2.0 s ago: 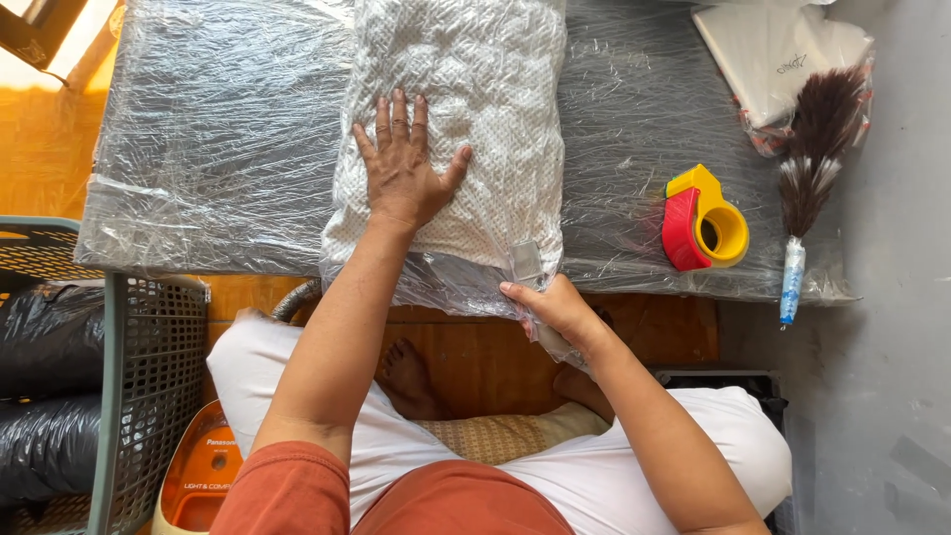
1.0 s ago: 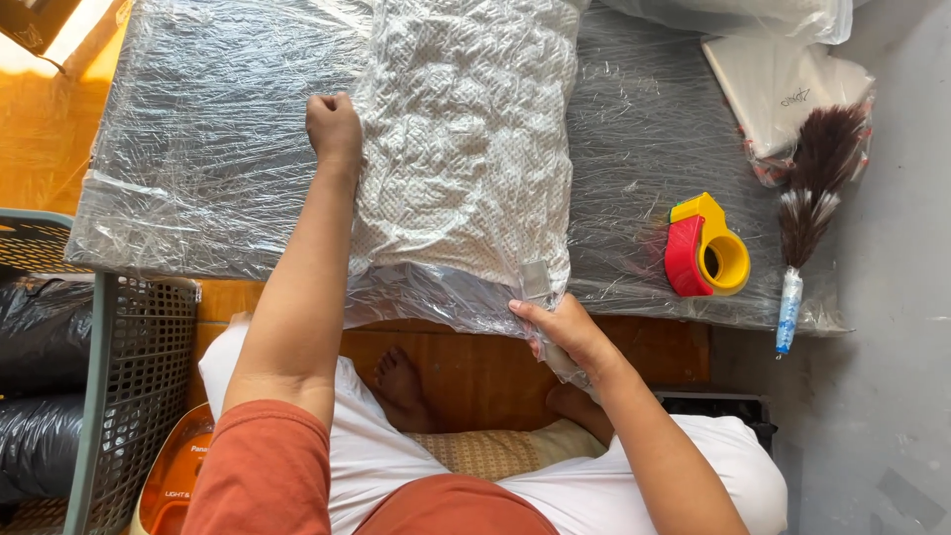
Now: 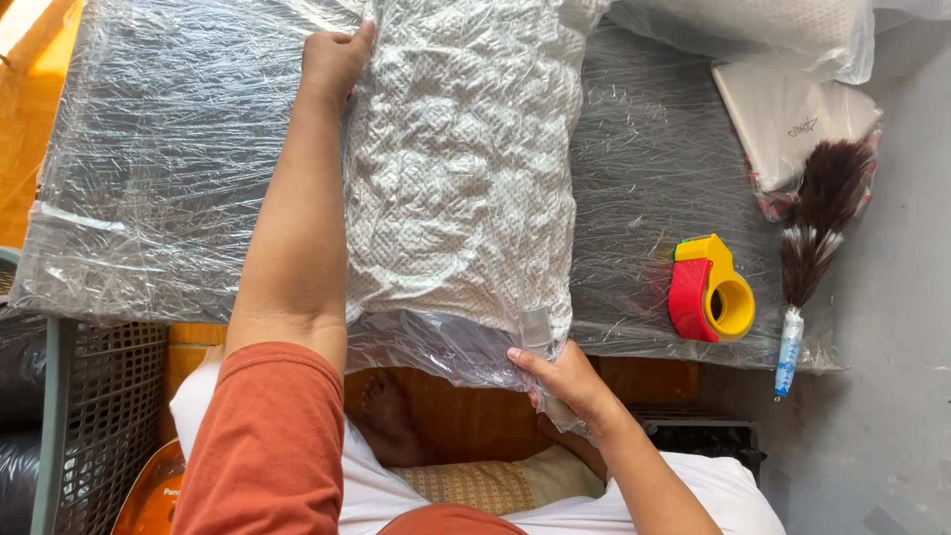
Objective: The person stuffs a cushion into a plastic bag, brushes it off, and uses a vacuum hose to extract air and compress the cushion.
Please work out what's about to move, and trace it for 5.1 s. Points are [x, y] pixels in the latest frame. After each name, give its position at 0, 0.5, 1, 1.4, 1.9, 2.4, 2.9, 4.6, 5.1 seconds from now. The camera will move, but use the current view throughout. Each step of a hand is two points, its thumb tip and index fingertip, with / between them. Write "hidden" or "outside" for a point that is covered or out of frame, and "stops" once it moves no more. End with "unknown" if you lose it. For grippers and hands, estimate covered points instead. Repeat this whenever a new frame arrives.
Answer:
white cushion in clear plastic bag: [461, 186] [465, 178] [476, 177] [482, 170] [484, 167] [480, 160] [461, 168] [480, 187] [480, 185]
grey vacuum hose with nozzle: [554, 377] [554, 382] [559, 383] [561, 381] [563, 380] [556, 381] [553, 387] [570, 391] [565, 391]
left hand: [364, 26]/[357, 44] outside/[362, 19] [563, 54]/[599, 61] [554, 127]/[554, 123] [580, 89]/[599, 96] [560, 84]/[571, 84] [580, 144]/[553, 108] unknown
right hand: [516, 356]/[522, 363] [517, 361]/[523, 366] [516, 360]/[526, 374] [520, 360]/[525, 367] [522, 359]/[527, 365] [519, 360]/[515, 355] [516, 371]/[510, 356] [529, 369]/[540, 384] [526, 371]/[535, 386]

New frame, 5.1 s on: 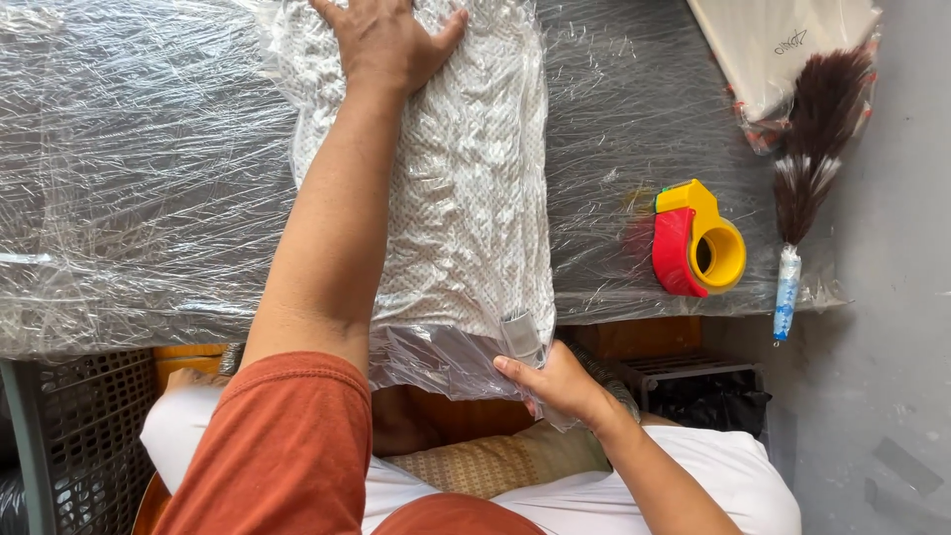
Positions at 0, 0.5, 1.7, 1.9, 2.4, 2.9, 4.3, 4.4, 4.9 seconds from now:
left hand: [462, 7]/outside [462, 13]/[397, 18] [481, 171]/[430, 81] [455, 195]/[397, 115] [472, 289]/[387, 177] [470, 329]/[423, 193] [463, 321]/[428, 193] stops
right hand: [502, 366]/[515, 379] [502, 369]/[510, 376] [500, 366]/[508, 364] [512, 364]/[519, 364] [499, 365]/[514, 376] [500, 355]/[515, 365] [497, 346]/[513, 359] stops

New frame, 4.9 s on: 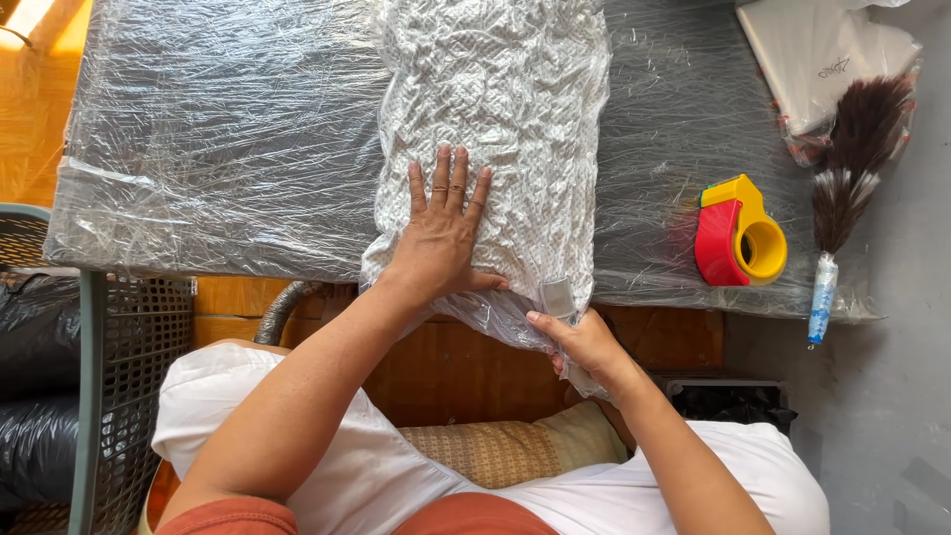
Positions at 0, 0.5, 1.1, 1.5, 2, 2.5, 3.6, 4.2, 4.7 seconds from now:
right hand: [532, 315]/[545, 332] [532, 316]/[545, 333] [530, 316]/[544, 336] [531, 315]/[545, 333] [531, 316]/[544, 334] [530, 316]/[545, 336] [532, 314]/[547, 334] [532, 318]/[539, 332] [526, 336]/[536, 336]

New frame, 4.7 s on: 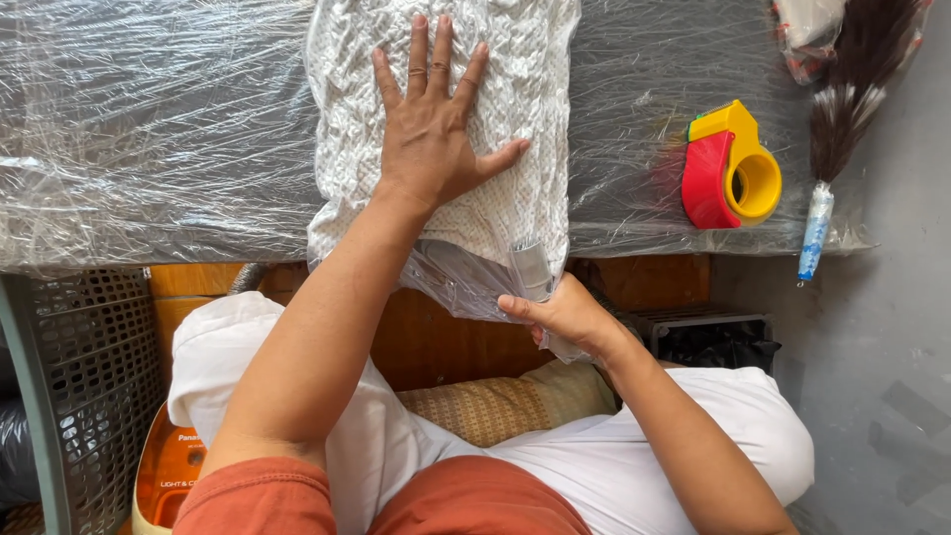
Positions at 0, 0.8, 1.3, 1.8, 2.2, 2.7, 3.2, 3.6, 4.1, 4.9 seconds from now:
left hand: [528, 141]/[484, 41] [527, 142]/[482, 43] [527, 147]/[481, 44] outside outside outside outside [456, 170]/[408, 108] [446, 173]/[406, 104] [445, 173]/[405, 103]
right hand: [504, 303]/[515, 302] [508, 306]/[516, 308] [507, 305]/[511, 304] [497, 297]/[528, 320] [499, 294]/[529, 312] [499, 291]/[529, 310] [509, 295]/[515, 295] [503, 295]/[527, 307] stops

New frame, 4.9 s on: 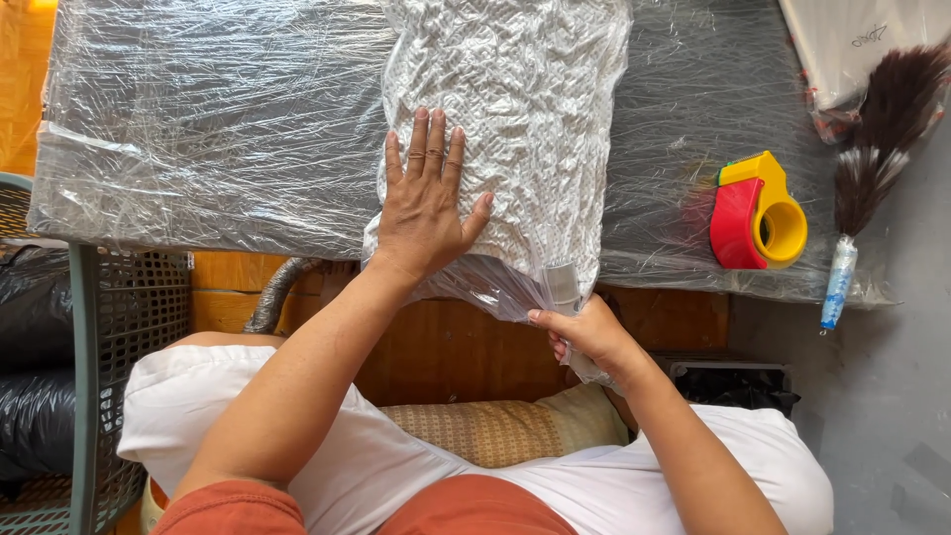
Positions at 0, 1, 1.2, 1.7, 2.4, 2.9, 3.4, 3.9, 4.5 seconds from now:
left hand: [487, 195]/[455, 130] [402, 265]/[380, 266] [387, 259]/[382, 246] [431, 262]/[423, 256] [426, 252]/[439, 265] stops

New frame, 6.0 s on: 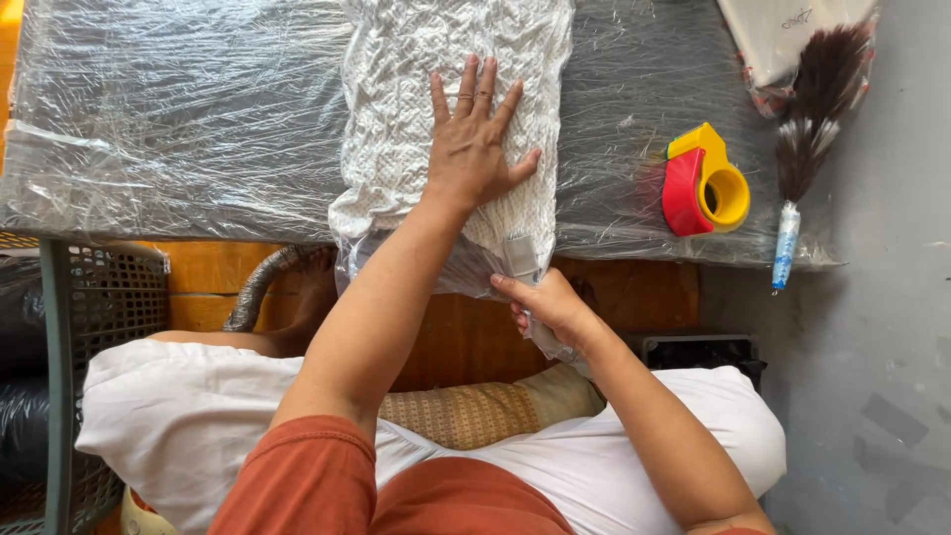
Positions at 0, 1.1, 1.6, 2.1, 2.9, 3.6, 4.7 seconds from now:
white cushion in clear plastic bag: [453, 111] [465, 76] [459, 95] [449, 98] [445, 99] [442, 90] [453, 96]
grey vacuum hose with nozzle: [538, 299] [546, 296] [545, 299] [543, 295] [527, 294] [516, 296] [462, 360]
left hand: [539, 149]/[516, 79] outside outside outside [543, 322]/[528, 296] [532, 307]/[535, 339] [474, 364]/[488, 384]
right hand: [499, 282]/[507, 294] [502, 275]/[513, 292] [500, 279]/[516, 297] [492, 273]/[514, 295] [496, 264]/[500, 270] [492, 255]/[495, 259] [521, 253]/[528, 258]

